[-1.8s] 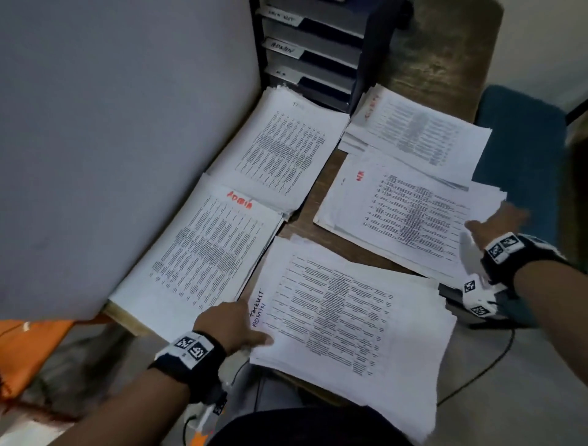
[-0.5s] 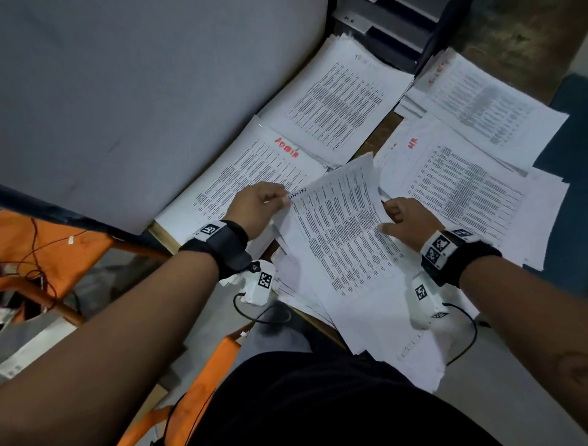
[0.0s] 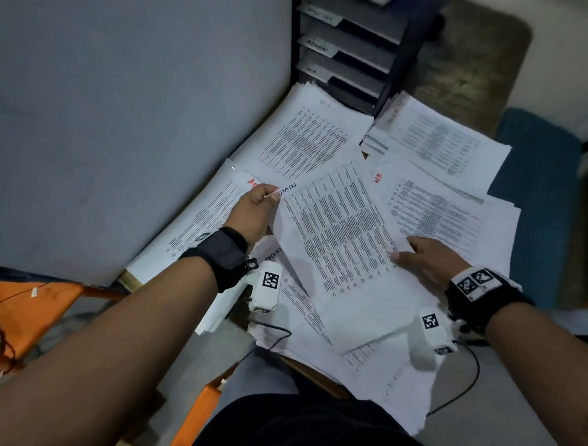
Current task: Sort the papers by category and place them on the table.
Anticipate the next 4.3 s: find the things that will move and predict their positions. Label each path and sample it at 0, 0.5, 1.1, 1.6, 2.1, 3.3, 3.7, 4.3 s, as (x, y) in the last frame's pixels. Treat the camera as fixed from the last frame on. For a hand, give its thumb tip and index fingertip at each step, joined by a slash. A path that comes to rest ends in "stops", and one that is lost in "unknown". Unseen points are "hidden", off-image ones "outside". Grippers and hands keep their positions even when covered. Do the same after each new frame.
printed sheet marked ADMIN in blue: (345, 246) (344, 214) (352, 216) (325, 220) (269, 230) (219, 242) (211, 219) (211, 219)
printed sheet marked TASKLIST: (317, 326) (317, 326) (317, 326) (317, 326) (317, 326) (346, 285) (353, 268) (371, 220)
left hand: (279, 193)/(285, 198) (283, 179)/(290, 181) (279, 228)/(278, 228) (246, 223)/(255, 217) (225, 175)/(240, 170) (259, 247)/(246, 206) (310, 221)/(297, 230) (298, 193)/(299, 195)
right hand: (388, 255)/(391, 254) (415, 249)/(410, 244) (407, 241)/(406, 237) (384, 255)/(379, 249) (353, 253)/(356, 245) (381, 241)/(381, 244) (395, 238)/(395, 242) (422, 245)/(430, 256)

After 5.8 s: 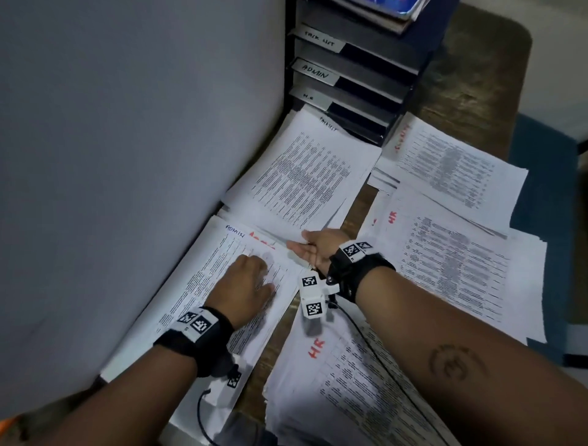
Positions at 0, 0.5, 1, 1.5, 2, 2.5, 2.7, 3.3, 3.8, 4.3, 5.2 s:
printed sheet marked HR in red: (363, 391) (363, 391) (365, 377) (359, 354) (370, 292) (453, 262) (458, 265) (465, 273) stops
printed sheet marked SECURITY in red: hidden hidden hidden (385, 393) (385, 393) (385, 393) (385, 393) (385, 393) (369, 353) (375, 340) (476, 166)
left hand: (272, 285)/(265, 272) (315, 376)/(293, 343) (291, 348)/(281, 360) (301, 300)/(301, 308) (287, 251)/(292, 262) (330, 281)/(321, 271) (320, 330)/(306, 324) (318, 353)/(301, 331) (324, 301)/(315, 305) (304, 284)/(296, 299) (321, 292)/(306, 301)
right hand: (303, 232)/(298, 241) (368, 304)/(381, 304) (381, 339)/(386, 318) (397, 331)/(395, 320) (450, 312)/(442, 304) (514, 285)/(515, 285) (527, 287)/(527, 288) (414, 302)/(414, 289) (400, 331)/(401, 323) (426, 327)/(429, 321) (520, 206)/(521, 215)

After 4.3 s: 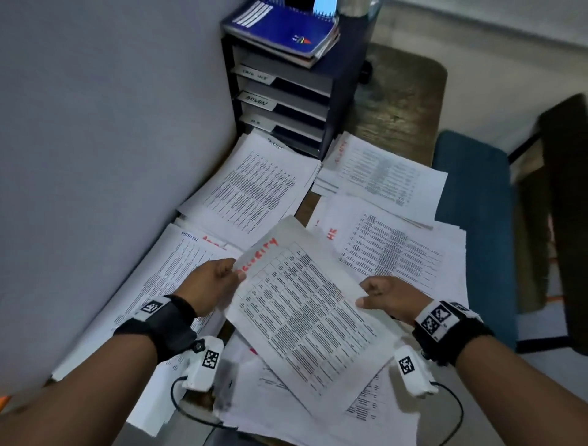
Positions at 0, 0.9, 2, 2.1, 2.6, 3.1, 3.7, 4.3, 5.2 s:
printed sheet marked SECURITY in red: (311, 317) (396, 171) (384, 178) stops
printed sheet marked ADMIN in red: (354, 405) (354, 405) (354, 405) (313, 360) (285, 335) (291, 302) (199, 303) (170, 317) (171, 310)
printed sheet marked TASKLIST: hidden hidden hidden hidden outside outside outside (326, 393) (330, 380)
left hand: (244, 271)/(238, 285) (261, 278)/(247, 286) (246, 349)/(231, 349) (240, 344)/(226, 350) (221, 289)/(220, 297) (224, 278)/(210, 263) (153, 281)/(177, 266) (187, 294)/(185, 288) (255, 343)/(256, 341)
right hand: (354, 302)/(359, 298) (437, 199)/(442, 208) (315, 294)/(317, 292) (310, 305)/(312, 298) (317, 305)/(318, 290) (332, 286)/(330, 288) (232, 326)/(232, 322) (311, 307)/(317, 288) (321, 305)/(332, 299)

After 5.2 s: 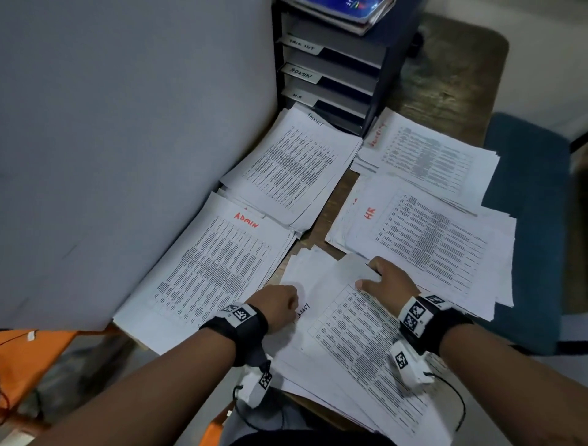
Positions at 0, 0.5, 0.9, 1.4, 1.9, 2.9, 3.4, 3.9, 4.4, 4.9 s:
printed sheet marked TASKLIST: (372, 345) (346, 309) (325, 213) (297, 160) (290, 163) stops
printed sheet with faint pencil HR mark: hidden (355, 336) (355, 336) (355, 336) (355, 336) (349, 340) (350, 337) (347, 321) (343, 263) (436, 227)
left hand: (291, 310)/(292, 309) (282, 238)/(276, 244) (261, 188)/(235, 182) (232, 217)/(221, 212) (246, 233)/(238, 229) (266, 311)/(268, 304) (277, 309)/(278, 306) (285, 293)/(287, 297) (264, 248)/(268, 246) (310, 293)/(290, 286)
right hand: (356, 281)/(368, 276) (370, 279)/(369, 271) (362, 228)/(357, 230) (331, 214)/(338, 201) (320, 183)/(327, 190) (361, 295)/(374, 282) (366, 281)/(379, 280) (369, 278)/(379, 271) (408, 269)/(422, 261) (487, 258)/(492, 262)

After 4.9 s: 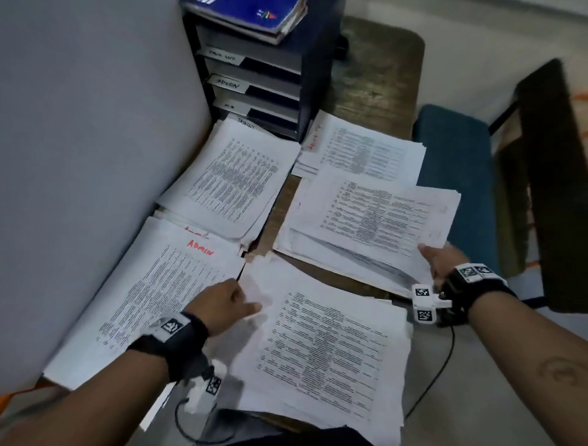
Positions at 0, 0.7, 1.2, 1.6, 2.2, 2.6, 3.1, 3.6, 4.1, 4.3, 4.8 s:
printed sheet with faint pencil heading: (322, 349) (322, 349) (298, 333) (302, 340) (306, 322) (309, 309) (283, 287) (250, 193) (226, 174) (230, 177) (230, 177)
left hand: (259, 306)/(240, 301) (252, 345)/(229, 312) (245, 307)/(241, 306) (245, 307)/(233, 309) (230, 304)/(225, 307) (234, 302)/(224, 301) (215, 225)/(215, 225) (204, 264)/(201, 259) (239, 322)/(232, 295) (243, 331)/(230, 301) (235, 309)/(212, 326)
right hand: (422, 244)/(427, 247) (375, 241)/(384, 230) (324, 285)/(331, 271) (340, 294)/(350, 290) (343, 278)/(342, 281) (350, 272)/(351, 280) (327, 271)/(320, 265) (287, 203)/(295, 203) (267, 181)/(270, 183) (295, 208)/(293, 209) (318, 287)/(323, 279)

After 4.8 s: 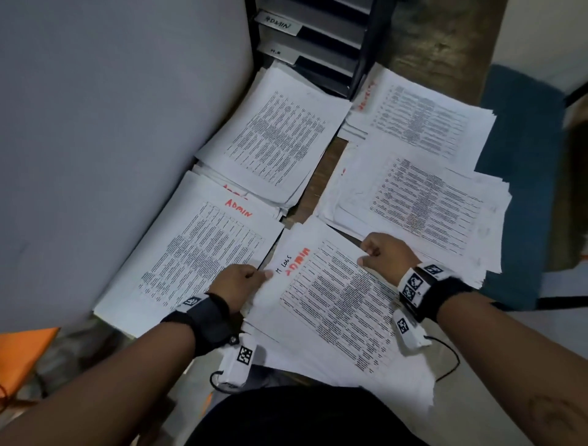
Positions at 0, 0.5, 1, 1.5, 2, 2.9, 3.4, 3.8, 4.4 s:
printed sheet marked IT LOGS and ADMIN: (338, 305) (349, 298) (345, 291) (279, 245) (188, 270) (168, 271) stops
printed sheet marked SECURITY in red: hidden hidden hidden (344, 317) (344, 317) (339, 312) (338, 298) (329, 269) (396, 157)
left hand: (272, 274)/(250, 288) (269, 269)/(264, 260) (280, 250)/(280, 251) (231, 215)/(234, 218) (146, 232)/(148, 221) (280, 294)/(265, 259) (264, 262)/(260, 262) (241, 230)/(240, 236) (283, 235)/(271, 241)
right hand: (358, 260)/(363, 253) (377, 245)/(382, 245) (374, 255)/(375, 256) (355, 243)/(353, 242) (367, 271)/(373, 264) (368, 270)/(376, 266) (373, 250)/(385, 253) (387, 250)/(394, 240) (444, 195)/(449, 200)

